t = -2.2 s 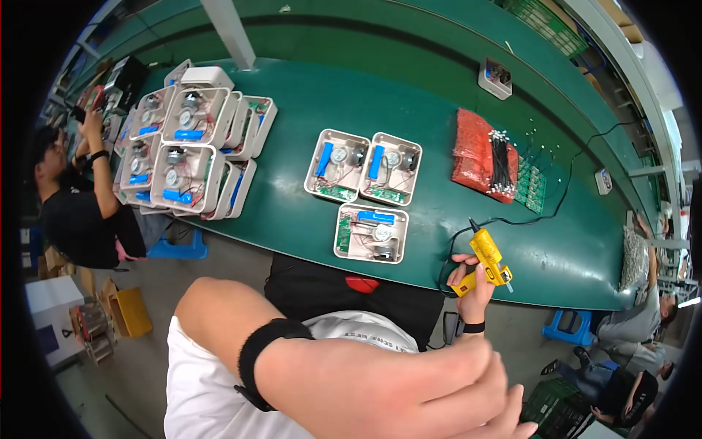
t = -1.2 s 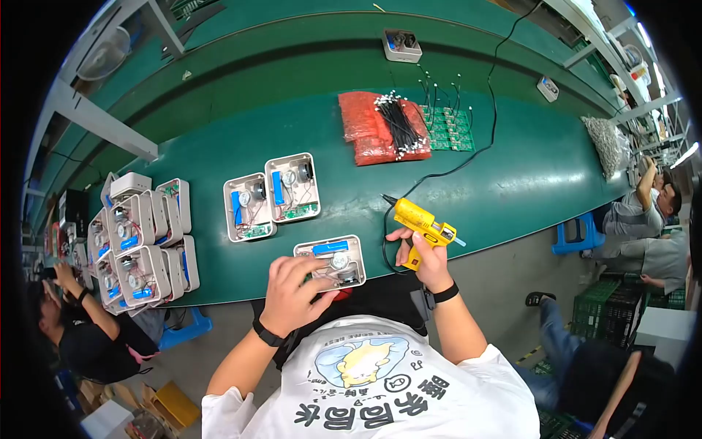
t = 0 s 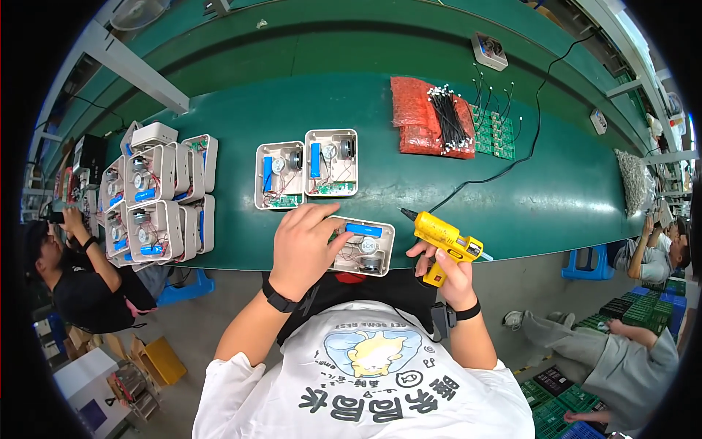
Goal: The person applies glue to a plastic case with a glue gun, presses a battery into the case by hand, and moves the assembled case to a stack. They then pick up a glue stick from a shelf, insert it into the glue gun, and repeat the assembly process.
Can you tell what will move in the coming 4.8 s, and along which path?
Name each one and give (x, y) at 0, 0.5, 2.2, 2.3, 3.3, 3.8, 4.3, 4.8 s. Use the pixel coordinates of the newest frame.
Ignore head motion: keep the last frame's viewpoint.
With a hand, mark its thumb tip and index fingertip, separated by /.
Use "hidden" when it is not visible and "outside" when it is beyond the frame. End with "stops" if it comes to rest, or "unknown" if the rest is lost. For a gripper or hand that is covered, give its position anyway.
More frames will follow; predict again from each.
yellow glue gun: (443, 238) (436, 238) (424, 249) (424, 249) (423, 249) (423, 252) (392, 254) (397, 247)
blue cylindrical battery: (363, 229) (369, 237) (359, 228) (360, 230) (368, 231) (363, 233) (356, 233) (348, 236)
left hand: (346, 236)/(339, 228) (355, 243)/(348, 232) (351, 237)/(347, 227) (352, 237)/(348, 227) (351, 230)/(356, 218) (349, 233)/(352, 223) stops
right hand: (438, 253)/(427, 254) (432, 251)/(420, 252) (413, 263)/(415, 249) (413, 263)/(414, 249) (412, 261)/(412, 246) (412, 265)/(412, 252) (384, 269)/(382, 259) (387, 259)/(382, 251)

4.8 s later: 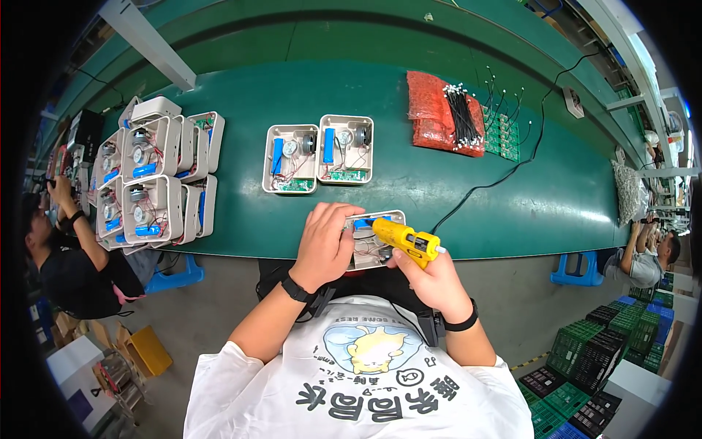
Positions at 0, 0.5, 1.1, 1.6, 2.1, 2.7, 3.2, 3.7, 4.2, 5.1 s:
yellow glue gun: (406, 239) (485, 226) (472, 225) (472, 225) (474, 225) (475, 225) (442, 241) (383, 228) (401, 224) (418, 231)
white plastic case with electronics: (372, 239) (373, 211) (501, 71) stops
white plastic case with electronics: (346, 149) (346, 149) (346, 149) (353, 175) (355, 216) (359, 236) stops
white plastic case with electronics: (291, 159) (291, 159) (291, 159) (318, 146) (334, 163) stops
blue cylindrical battery: (366, 223) (368, 189) (501, 63) stops
blue cylindrical battery: (329, 145) (329, 145) (329, 145) (339, 163) (358, 198) (369, 220) (359, 210) (330, 196) (343, 199) (360, 217)
left hand: (350, 236)/(358, 211) (347, 238)/(339, 173) (303, 121)/(270, 82) (326, 165)/(319, 114) (339, 209)/(337, 202) (352, 224)/(349, 214) (346, 223)/(342, 211) (330, 211)/(326, 200) (332, 210)/(331, 200) (353, 224)/(344, 218)
right hand: (396, 251)/(391, 243) (468, 235)/(456, 233) (463, 231)/(454, 230) (463, 231)/(455, 228) (466, 231)/(456, 230) (466, 231)/(456, 230) (435, 254)/(423, 235) (376, 243)/(370, 239) (393, 243)/(387, 239) (410, 245)/(405, 241)

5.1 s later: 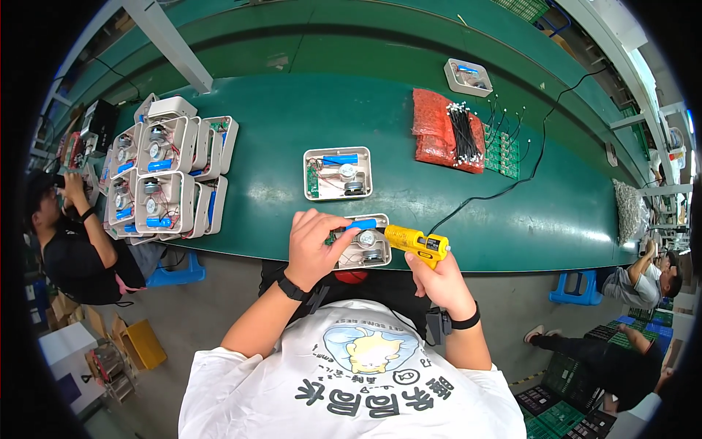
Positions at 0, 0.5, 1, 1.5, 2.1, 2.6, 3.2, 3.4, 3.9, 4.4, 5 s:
yellow glue gun: (417, 243) (417, 239) (418, 239) (420, 244) (388, 245) (389, 238) (466, 231) (465, 230) (465, 237) (459, 237) (459, 237)
white plastic case with electronics: (359, 241) (359, 241) (359, 240) (359, 241) (356, 242) (356, 242) (322, 179) (289, 120) (448, 56) stops
blue cylindrical battery: (361, 225) (361, 225) (364, 224) (362, 223) (356, 224) (348, 225) (317, 160) (275, 114) (441, 49) stops
left hand: (354, 232)/(346, 225) (348, 228)/(343, 222) (351, 225)/(354, 214) (348, 223)/(355, 213) (338, 226)/(354, 214) (332, 233)/(347, 212) (291, 183)/(299, 159) (267, 137)/(267, 119) (329, 178)/(327, 105) outside/(408, 299) outside/(313, 178)
right hand: (408, 255)/(404, 252) (409, 249)/(401, 242) (408, 252)/(405, 247) (409, 258)/(405, 256) (384, 259)/(378, 254) (383, 251)/(377, 246) (461, 240)/(449, 243) (461, 240)/(449, 242) (458, 245)/(448, 245) (452, 246)/(441, 245) (452, 245)/(441, 245)

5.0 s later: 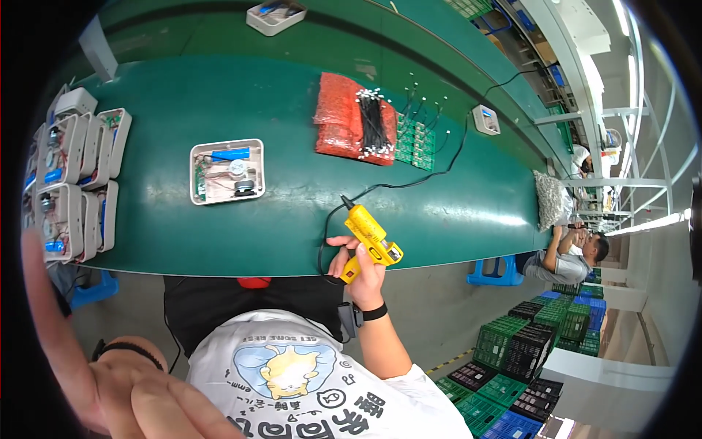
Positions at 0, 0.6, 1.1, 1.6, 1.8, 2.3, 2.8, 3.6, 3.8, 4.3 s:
yellow glue gun: (370, 235) (373, 236) (371, 233) (369, 235) (350, 254) (333, 250) (291, 248) (322, 250) stops
white plastic case with electronics: (227, 171) (234, 172) (252, 256) (254, 255) (250, 253) (253, 255) stops
blue cylindrical battery: (230, 155) (234, 156) (255, 237) (262, 237) (257, 236) (260, 236) (227, 205) (242, 222) (247, 222) (252, 225)
right hand: (362, 245)/(350, 244) (366, 244)/(354, 244) (364, 243)/(352, 243) (360, 246)/(350, 246) (342, 266)/(332, 266) (328, 266)/(313, 266) (286, 265)/(277, 261) (312, 263)/(305, 253) stops

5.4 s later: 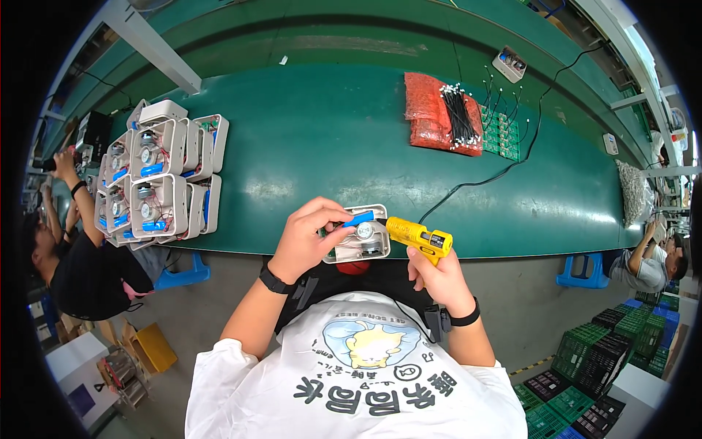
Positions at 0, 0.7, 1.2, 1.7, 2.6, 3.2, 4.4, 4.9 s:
yellow glue gun: (419, 236) (416, 227) (420, 234) (417, 236) (391, 232) stops
white plastic case with electronics: (355, 234) (353, 233) (351, 233) (351, 232) (341, 230) (340, 230) (338, 234) (335, 237)
left hand: (349, 231)/(349, 220) (341, 210)/(339, 201) (339, 215)/(336, 193) (332, 214)/(315, 178) (330, 229)/(330, 209) (332, 236)/(334, 231) (337, 233)/(329, 224) (336, 232)/(327, 234)
right hand: (409, 251)/(404, 244) (407, 239)/(400, 230) (410, 246)/(405, 239) (409, 250)/(405, 249) (383, 247)/(377, 238) (382, 250)/(377, 242) stops

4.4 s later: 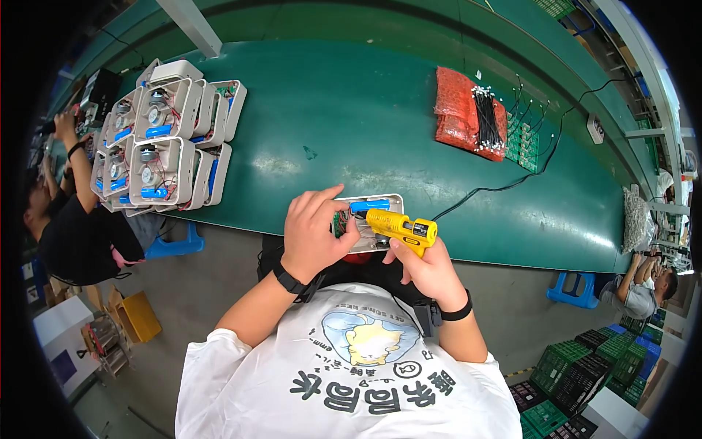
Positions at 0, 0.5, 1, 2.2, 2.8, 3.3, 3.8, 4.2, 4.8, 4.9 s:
yellow glue gun: (401, 228) (402, 226) (404, 227) (472, 217) (475, 212) (473, 210) (480, 210) (486, 208) (480, 212) (481, 214)
white plastic case with electronics: (367, 224) (366, 229) (350, 223) outside stops
white plastic case with electronics: (160, 171) (160, 171) (160, 171) (160, 171) (160, 171) (166, 159) (277, 183) (334, 164) (332, 156) (332, 156)
white plastic case with electronics: (165, 110) (165, 110) (165, 110) (165, 110) (165, 110) (173, 97) (363, 144) (368, 207) (351, 207) (351, 207)
left hand: (349, 219)/(342, 209) (348, 218)/(339, 220) (341, 213)/(340, 216) (337, 129)/(337, 118) (146, 135)/(145, 129) (165, 139)/(167, 133) (304, 162)/(312, 158) (337, 202)/(335, 199) (329, 186)/(324, 127) (325, 183)/(323, 121)
right hand: (393, 242)/(388, 237) (393, 241)/(387, 237) (393, 242)/(391, 239) (462, 224)/(452, 224) (467, 218)/(458, 217) (466, 217)/(455, 217) (474, 215)/(462, 216) (482, 212)/(470, 214) (474, 218)/(463, 216) (475, 218)/(464, 217)

